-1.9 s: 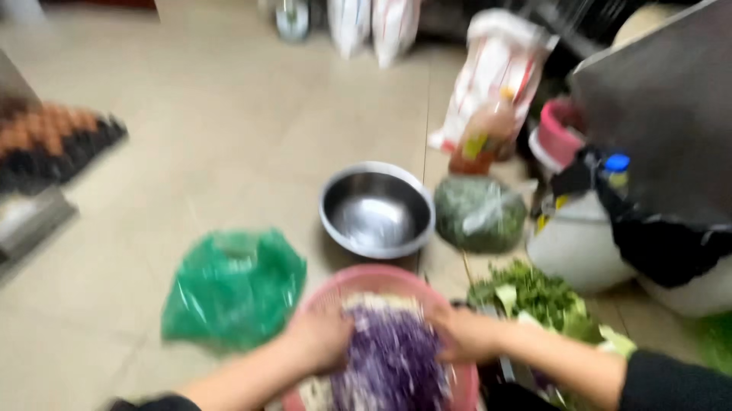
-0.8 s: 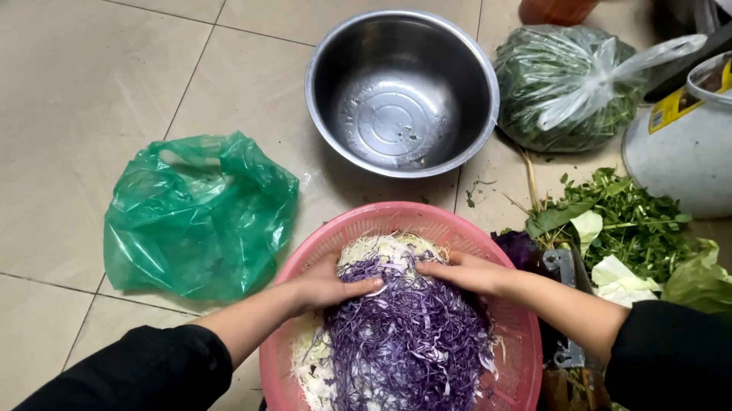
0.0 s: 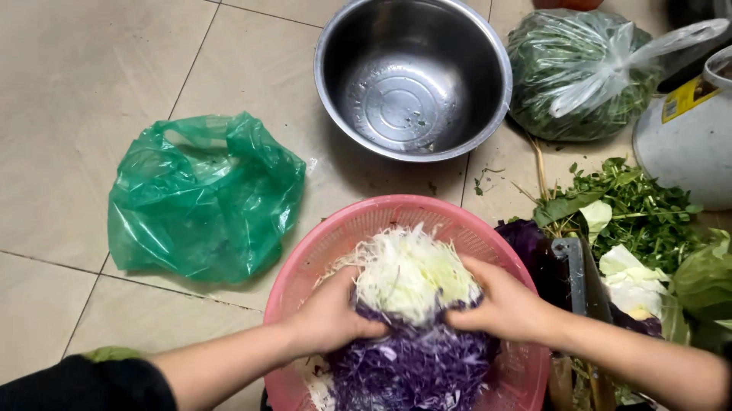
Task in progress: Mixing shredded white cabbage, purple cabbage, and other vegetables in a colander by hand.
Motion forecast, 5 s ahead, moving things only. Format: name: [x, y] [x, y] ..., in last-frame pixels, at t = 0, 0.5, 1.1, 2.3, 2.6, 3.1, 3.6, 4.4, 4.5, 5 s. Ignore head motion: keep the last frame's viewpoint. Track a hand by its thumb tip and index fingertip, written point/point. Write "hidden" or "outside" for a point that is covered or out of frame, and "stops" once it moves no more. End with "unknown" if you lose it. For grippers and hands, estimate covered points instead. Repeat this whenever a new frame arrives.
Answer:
shredded cabbage and vegetable mix: [406, 303] [440, 276] [438, 289] [403, 321] [404, 320] [409, 310] [409, 293] [412, 288] [411, 287] [412, 281]
left hand: [379, 334]/[371, 277] [383, 323]/[392, 237] [374, 308]/[376, 240] [341, 330]/[357, 275] [354, 340]/[353, 271] [376, 297]/[340, 252] [397, 258]/[349, 252] [406, 252]/[365, 242] [405, 252]/[366, 244] [404, 264]/[383, 241]
right hand: [457, 321]/[439, 271] [494, 341]/[477, 242] [493, 338]/[481, 281] [476, 354]/[467, 325] [479, 321]/[462, 294] [453, 261]/[471, 241] [418, 224]/[436, 240] [408, 231]/[427, 243] [411, 239]/[424, 244] [419, 259]/[412, 244]

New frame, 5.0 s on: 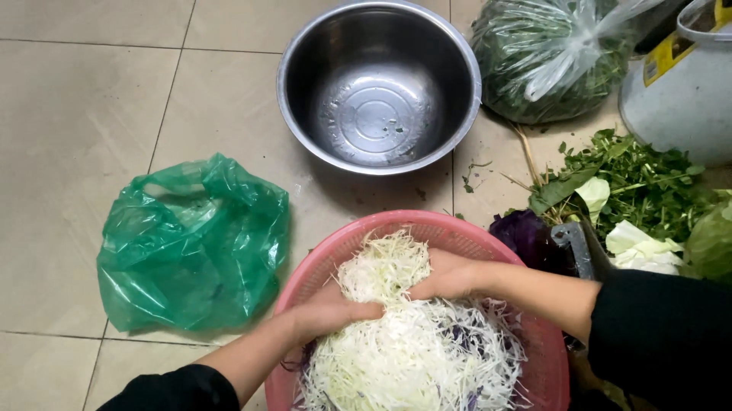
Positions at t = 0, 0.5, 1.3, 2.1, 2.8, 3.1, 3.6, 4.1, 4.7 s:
shredded cabbage and vegetable mix: [406, 329] [402, 313] [426, 402] [396, 404] [379, 402] [383, 392] [378, 387] [401, 374] [401, 367]
pink plastic colander: [416, 342] [412, 312] [412, 339] stops
left hand: [390, 319]/[370, 285] [371, 285]/[369, 241] outside/[459, 347] outside outside/[304, 349] outside/[289, 351] outside/[302, 353] outside/[305, 367] outside/[323, 383]
right hand: [410, 303]/[402, 282] [419, 273]/[400, 235] [485, 347]/[466, 306] outside [406, 410]/[383, 338] outside [401, 389]/[382, 346] [474, 274]/[467, 245] [466, 316]/[454, 298]

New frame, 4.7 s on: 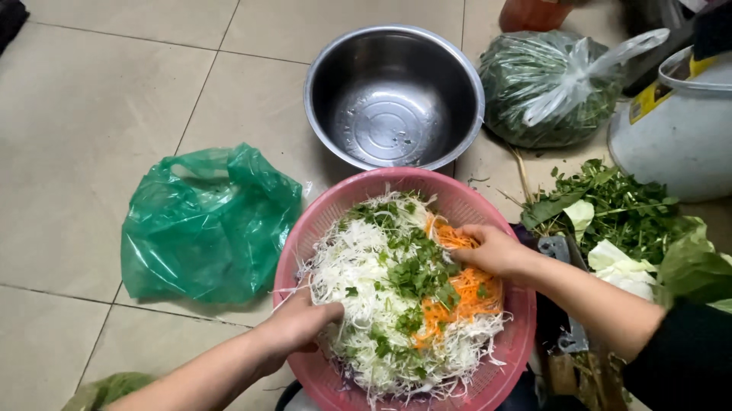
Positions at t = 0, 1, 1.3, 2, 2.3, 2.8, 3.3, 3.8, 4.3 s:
shredded cabbage and vegetable mix: [400, 291] [403, 306] [402, 308] [412, 314] [409, 312] [407, 311] [396, 305] [396, 308] [368, 287]
left hand: [336, 314]/[335, 300] [333, 329]/[328, 303] [333, 326]/[323, 296] [368, 351]/[358, 326] [358, 342]/[356, 323] [329, 346]/[332, 287] [317, 338]/[316, 270] [335, 335]/[328, 292] [341, 355]/[360, 320]
right hand: [456, 258]/[447, 248] [459, 283]/[436, 258] [457, 288]/[442, 273] [485, 260]/[479, 251] [470, 268]/[472, 264] [430, 335]/[412, 325] [401, 295]/[401, 268] [431, 307]/[438, 301] [435, 338]/[410, 333]

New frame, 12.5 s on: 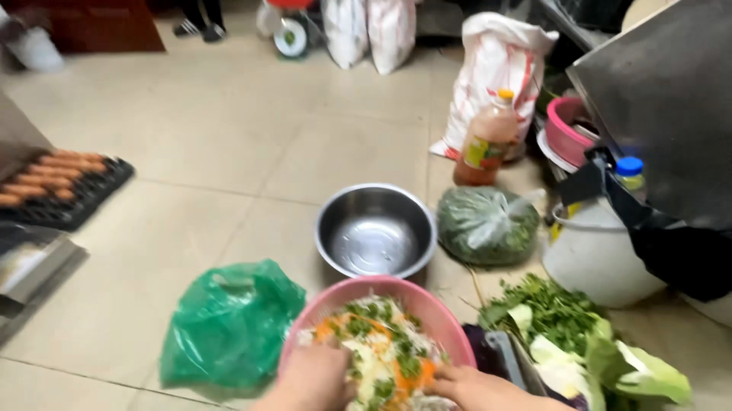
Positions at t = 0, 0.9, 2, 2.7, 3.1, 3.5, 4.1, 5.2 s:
shredded cabbage and vegetable mix: [375, 354] [362, 357] [367, 348] [369, 328] [359, 325] [354, 338] [358, 345] [356, 347]
left hand: [343, 388]/[339, 370] [337, 334]/[330, 299] [352, 370]/[339, 319] [344, 374]/[340, 322] [339, 361]/[322, 306] [326, 362]/[321, 310] [324, 345]/[333, 318] [322, 357]/[317, 331]
right hand: outside/[417, 385] [415, 345]/[422, 366] [420, 347]/[423, 349] [394, 295]/[393, 279] [379, 310]/[374, 292] [378, 322]/[369, 298] [377, 323]/[376, 307] [366, 341]/[359, 320]

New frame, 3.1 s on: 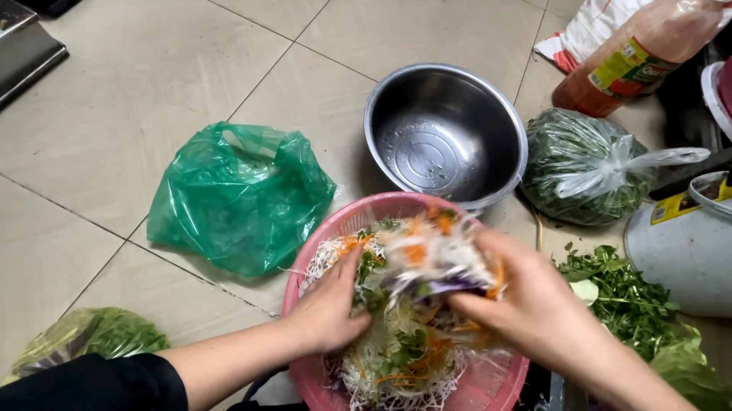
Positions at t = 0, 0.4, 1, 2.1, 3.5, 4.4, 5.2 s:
shredded cabbage and vegetable mix: [409, 297] [393, 306] [393, 313] [387, 311] [393, 313] [421, 323] [426, 313]
left hand: [361, 320]/[356, 244] [344, 315]/[353, 248] [351, 301]/[371, 270] [341, 307]/[340, 270] [397, 307]/[350, 248] [415, 361]/[432, 277] [360, 329]/[370, 276]
right hand: [459, 302]/[457, 272] [440, 307]/[431, 265] [424, 293]/[426, 269] [405, 311]/[400, 280] [451, 293]/[427, 306] [472, 345]/[474, 347] [462, 311]/[471, 262]

